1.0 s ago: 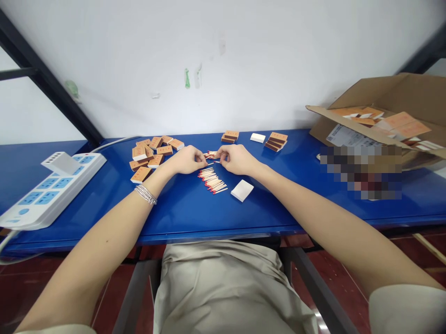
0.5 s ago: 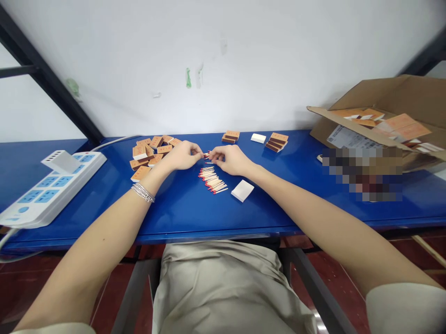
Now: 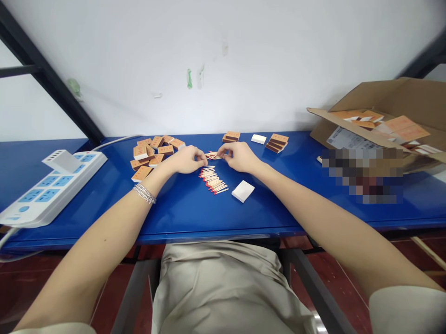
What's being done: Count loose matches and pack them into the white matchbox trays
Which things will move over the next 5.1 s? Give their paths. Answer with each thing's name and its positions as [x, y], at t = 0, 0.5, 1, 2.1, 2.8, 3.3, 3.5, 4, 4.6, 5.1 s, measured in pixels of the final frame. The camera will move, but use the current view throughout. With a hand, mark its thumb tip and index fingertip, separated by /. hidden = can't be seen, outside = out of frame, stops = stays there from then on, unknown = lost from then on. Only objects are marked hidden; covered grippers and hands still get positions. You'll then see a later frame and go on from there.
left hand: [202, 165]/[206, 166] [201, 165]/[206, 165] [200, 159]/[202, 159] [202, 166]/[207, 166] [205, 169]/[208, 170] [202, 176]/[203, 176] [205, 177]/[204, 178] [206, 179]/[205, 182] [206, 174]/[204, 175] [208, 173]/[204, 175]
right hand: [226, 156]/[218, 156] [222, 154]/[216, 153] [219, 154]/[216, 154] [221, 159]/[219, 160] [223, 192]/[205, 162] [215, 194]/[205, 171] [216, 194]/[206, 173] [215, 192]/[209, 177] [218, 193]/[217, 189] [216, 188]/[217, 186]

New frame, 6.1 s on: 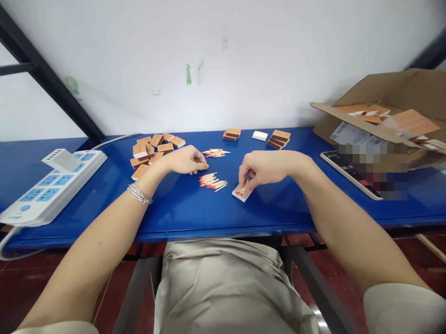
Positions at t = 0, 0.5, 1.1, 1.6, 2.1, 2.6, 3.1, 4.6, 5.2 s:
white matchbox tray: [242, 192] [242, 189] [239, 185] [239, 187] [239, 187] [239, 187] [233, 184] [233, 180] [233, 187]
left hand: [209, 170]/[206, 171] [217, 170]/[211, 170] [240, 199]/[231, 182] [240, 194]/[239, 187] [240, 195]/[244, 187] [241, 195]/[235, 185] [236, 192]/[226, 183] [224, 191]/[212, 181] [215, 184]/[211, 183]
right hand: [244, 197]/[241, 192] [253, 194]/[243, 180] [250, 192]/[244, 175] [238, 189]/[220, 181] [238, 166]/[234, 165] [244, 189]/[242, 190] [236, 192]/[233, 185] [234, 191]/[229, 172] [225, 181]/[224, 175]

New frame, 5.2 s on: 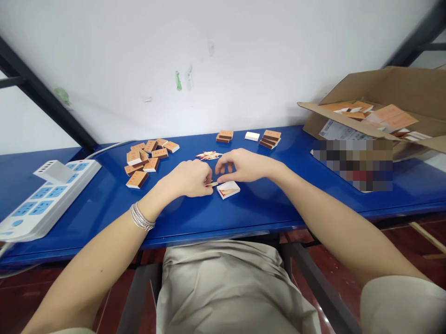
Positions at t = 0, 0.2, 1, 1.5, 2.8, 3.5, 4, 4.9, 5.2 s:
bunch of red-tipped matches: [212, 185] [215, 182] [229, 181] [227, 188] [226, 189] hidden hidden hidden hidden
left hand: [210, 187]/[206, 186] [210, 186]/[206, 186] [231, 182]/[224, 188] [224, 177]/[222, 183] [208, 176]/[207, 179] [210, 186]/[205, 184] [214, 180]/[210, 181] [203, 181]/[206, 181] [205, 180]/[207, 180]
right hand: [219, 183]/[218, 178] [217, 182]/[218, 180] [232, 185]/[231, 184] [234, 190]/[229, 187] [234, 189]/[232, 188] [216, 180]/[213, 178] [217, 181]/[216, 180] stops

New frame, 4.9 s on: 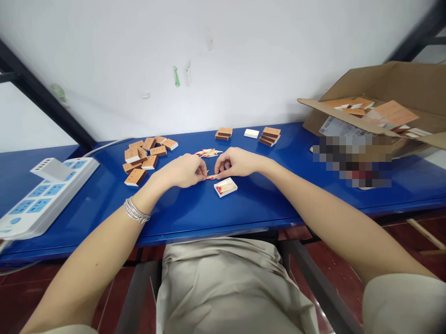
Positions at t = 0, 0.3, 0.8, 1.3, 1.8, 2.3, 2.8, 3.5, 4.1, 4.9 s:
few red-tipped matches: [212, 177] [212, 177] [214, 177] [215, 173] [223, 182] [222, 185] [222, 185] [222, 186] hidden hidden
right hand: [217, 178]/[217, 176] [218, 178]/[216, 177] [221, 179]/[220, 178] [222, 173]/[222, 176] [233, 182]/[232, 184] [230, 185]/[230, 186] [228, 185]/[227, 186] [232, 186]/[230, 188] [228, 182]/[224, 183] [222, 181]/[220, 175]

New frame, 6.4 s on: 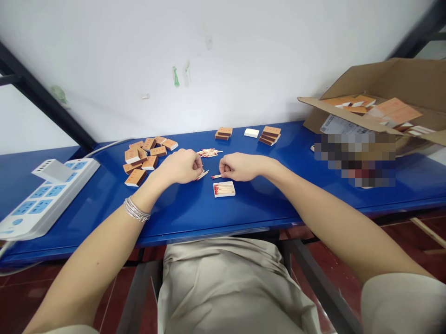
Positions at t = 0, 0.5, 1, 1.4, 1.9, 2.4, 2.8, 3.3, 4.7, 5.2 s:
few red-tipped matches: [217, 176] [219, 172] [224, 185] [224, 186] hidden hidden hidden hidden hidden hidden
few red-tipped matches: [203, 174] [203, 174] [203, 174] [203, 174] [206, 174] [211, 173] [210, 171] [209, 171] [209, 169] [213, 170]
left hand: [199, 171]/[199, 173] [199, 172]/[199, 173] [198, 171]/[199, 174] [198, 172]/[197, 175] [204, 176]/[198, 176] [209, 175]/[207, 174] [208, 173]/[204, 174] [206, 173]/[204, 175] [205, 171]/[203, 172] [210, 174]/[208, 174]
right hand: [229, 177]/[225, 180] [227, 175]/[229, 176] [235, 187]/[234, 189] [231, 187]/[231, 187] [228, 179]/[230, 177] [218, 175]/[217, 172] [216, 174]/[216, 175] [214, 171]/[214, 174] [210, 169]/[212, 171] [216, 172]/[217, 174]

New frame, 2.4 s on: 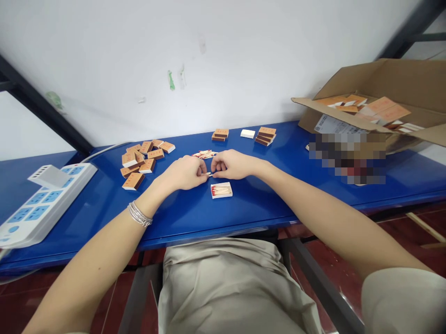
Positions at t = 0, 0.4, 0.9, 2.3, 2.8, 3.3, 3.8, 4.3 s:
few red-tipped matches: [209, 174] [208, 173] [207, 173] [207, 171] [210, 171] [223, 181] [222, 187] [222, 189]
left hand: [207, 176]/[205, 176] [206, 175]/[202, 176] [203, 174]/[202, 176] [203, 173]/[200, 174] [207, 175]/[206, 175] [221, 184]/[215, 189] [212, 175]/[211, 179] [209, 182]/[211, 184]
right hand: [215, 176]/[214, 173] [213, 176]/[213, 176] [212, 173]/[211, 175] [208, 171]/[209, 172] [214, 173]/[215, 175] [225, 184]/[228, 184] [232, 186]/[230, 187] [230, 187]/[230, 189]

